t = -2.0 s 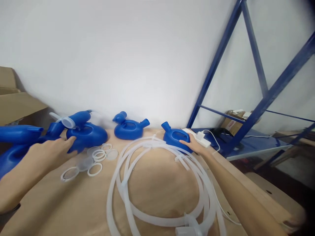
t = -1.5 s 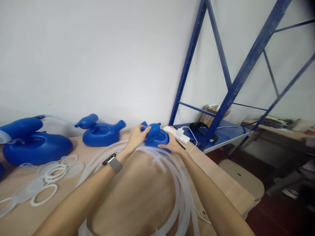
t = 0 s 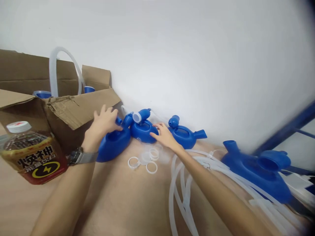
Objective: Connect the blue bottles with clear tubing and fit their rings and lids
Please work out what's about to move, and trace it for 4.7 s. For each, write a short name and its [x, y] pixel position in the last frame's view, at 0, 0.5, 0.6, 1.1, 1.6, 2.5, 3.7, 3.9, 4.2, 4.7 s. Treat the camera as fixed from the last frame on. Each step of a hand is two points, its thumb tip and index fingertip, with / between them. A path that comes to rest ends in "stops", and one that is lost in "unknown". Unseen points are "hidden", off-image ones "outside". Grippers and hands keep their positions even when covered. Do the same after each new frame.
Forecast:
blue urinal bottle: [144, 132] [150, 133] stops
clear corrugated tube: [124, 110] [124, 110] [124, 110] [133, 111] [129, 110] [137, 112] [136, 114] [135, 115] stops
left hand: [122, 127]/[121, 113] [142, 130]/[143, 129] [139, 130]/[139, 128] [140, 122]/[142, 123] [139, 118]/[140, 121] [132, 103]/[138, 108] [136, 119]/[137, 117] [136, 119]/[137, 116] [135, 119]/[136, 116] [133, 116]/[136, 112]
right hand: [152, 131]/[154, 124] [146, 127]/[151, 119] [148, 128]/[152, 120] [148, 128]/[152, 121] [148, 129]/[153, 121] [149, 129]/[154, 121] stops

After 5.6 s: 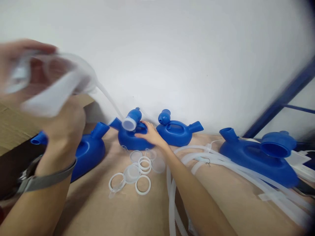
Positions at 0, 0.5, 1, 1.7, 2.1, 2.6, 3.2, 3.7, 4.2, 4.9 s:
blue urinal bottle: [135, 138] [138, 139] [137, 145] stops
clear corrugated tube: [98, 87] [99, 98] [101, 114] [101, 114] [101, 114] [101, 114] [101, 114] [101, 114] [101, 114] [87, 118]
translucent lid with strap: [129, 125] [129, 125] [129, 125] [131, 128] [130, 129] [128, 133] [122, 143] [115, 162] stops
white plastic ring: hidden hidden hidden hidden hidden [131, 124] [131, 124] [133, 124] [133, 155] [154, 200]
right hand: [134, 134]/[139, 121] [134, 135]/[139, 117] [134, 138]/[142, 115] [127, 133]/[125, 116] [126, 134]/[125, 117] [128, 133]/[128, 115] [126, 134]/[128, 114] [133, 128]/[128, 115] [131, 131]/[128, 115] [134, 132]/[130, 115]

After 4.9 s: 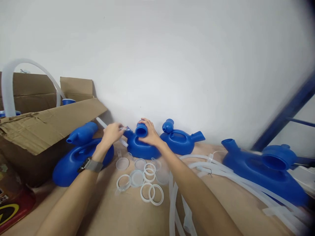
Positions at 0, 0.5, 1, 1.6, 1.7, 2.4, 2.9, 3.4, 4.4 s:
clear corrugated tube: [104, 125] [106, 128] [104, 131] [111, 118] stops
left hand: [126, 128]/[124, 130] [125, 131]/[121, 136] [123, 126]/[117, 133] [133, 128]/[133, 135] [133, 123]/[133, 129] [145, 136]/[140, 126] [144, 138]/[139, 130] stops
right hand: [140, 138]/[138, 123] [141, 142]/[139, 126] [142, 142]/[140, 126] [142, 142]/[140, 124] [142, 142]/[141, 122] [149, 125]/[147, 121] [142, 123]/[141, 124] [142, 122]/[140, 124] [141, 120]/[138, 123]

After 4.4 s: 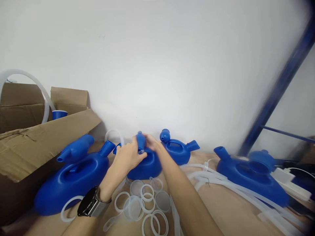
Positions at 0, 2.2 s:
right hand: [138, 131]/[135, 134] [145, 113]/[142, 115]

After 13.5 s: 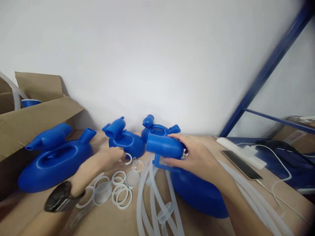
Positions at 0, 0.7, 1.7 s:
blue funnel attachment with bracket: [165, 147] [169, 159] [176, 170]
white plastic ring: hidden [144, 155] [149, 169]
right hand: [164, 159]/[167, 137] [170, 174]/[163, 143] [176, 178]/[167, 154]

